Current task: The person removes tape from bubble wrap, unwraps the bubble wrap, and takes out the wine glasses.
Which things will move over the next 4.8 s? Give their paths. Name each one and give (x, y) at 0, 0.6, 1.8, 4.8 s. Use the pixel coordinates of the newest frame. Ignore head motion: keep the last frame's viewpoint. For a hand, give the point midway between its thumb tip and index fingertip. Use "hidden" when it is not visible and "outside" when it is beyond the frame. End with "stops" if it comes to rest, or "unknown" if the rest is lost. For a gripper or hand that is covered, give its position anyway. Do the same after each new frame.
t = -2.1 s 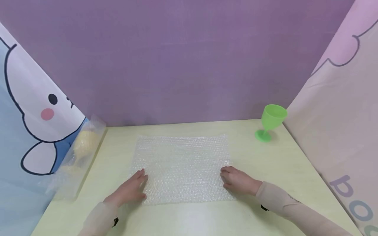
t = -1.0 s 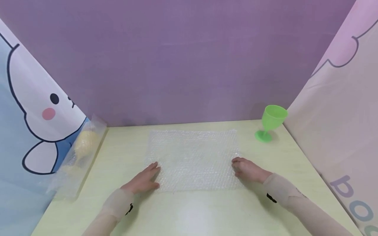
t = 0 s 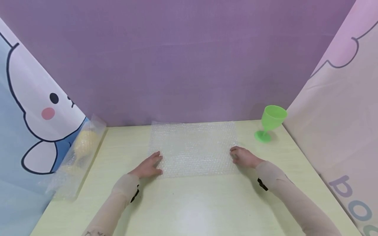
clear bubble wrap sheet: (78, 159) (78, 159) (78, 159) (109, 149)
yellow plastic wine glass: (82, 148) (82, 148) (82, 148) (107, 141)
right hand: (231, 159) (230, 158) (229, 159) (221, 162)

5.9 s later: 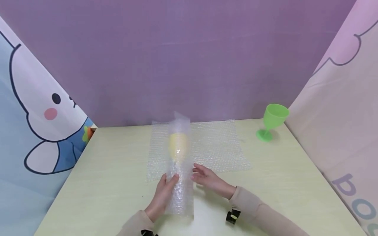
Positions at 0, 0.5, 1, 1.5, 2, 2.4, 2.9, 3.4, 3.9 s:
clear bubble wrap sheet: (180, 165) (193, 165) (200, 168) (201, 168) (201, 168) (201, 169) (202, 170) (202, 170) hidden
yellow plastic wine glass: (179, 153) (191, 154) (197, 157) (199, 157) (199, 157) (198, 158) (199, 158) (200, 157) hidden
left hand: (173, 174) (186, 172) (195, 174) (196, 174) (196, 175) (190, 172) (194, 156) (198, 155) unknown
right hand: (191, 170) (201, 171) (209, 173) (210, 173) (211, 172) (211, 172) (213, 170) (212, 164) (204, 153)

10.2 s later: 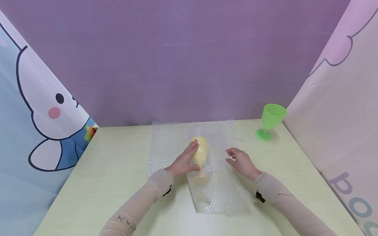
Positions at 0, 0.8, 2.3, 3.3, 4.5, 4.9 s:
clear bubble wrap sheet: (211, 170) (214, 171) (214, 171) (208, 171) (203, 171) (198, 171)
yellow plastic wine glass: hidden (199, 156) (198, 156) (191, 157) (183, 158) (183, 158)
right hand: (226, 156) (229, 159) (221, 163) stops

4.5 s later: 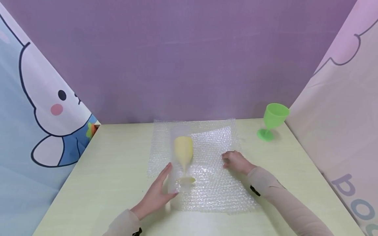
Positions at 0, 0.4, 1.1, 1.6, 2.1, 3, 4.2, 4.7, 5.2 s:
clear bubble wrap sheet: (204, 170) (199, 170) (194, 170) (192, 170) stops
left hand: (173, 179) (161, 180) (142, 188) (135, 191) (132, 191) (157, 177) stops
right hand: (222, 163) (222, 163) (221, 163) (222, 163) (222, 163) (221, 164) (192, 148) (179, 147) (177, 148)

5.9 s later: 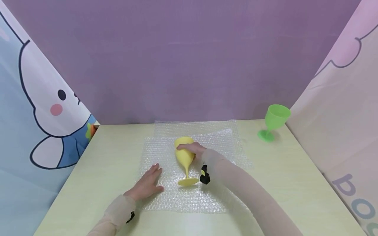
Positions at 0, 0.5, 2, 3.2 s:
yellow plastic wine glass: (185, 157) (186, 156) (227, 138) (268, 132)
right hand: (181, 149) (180, 148) (226, 129) (269, 124)

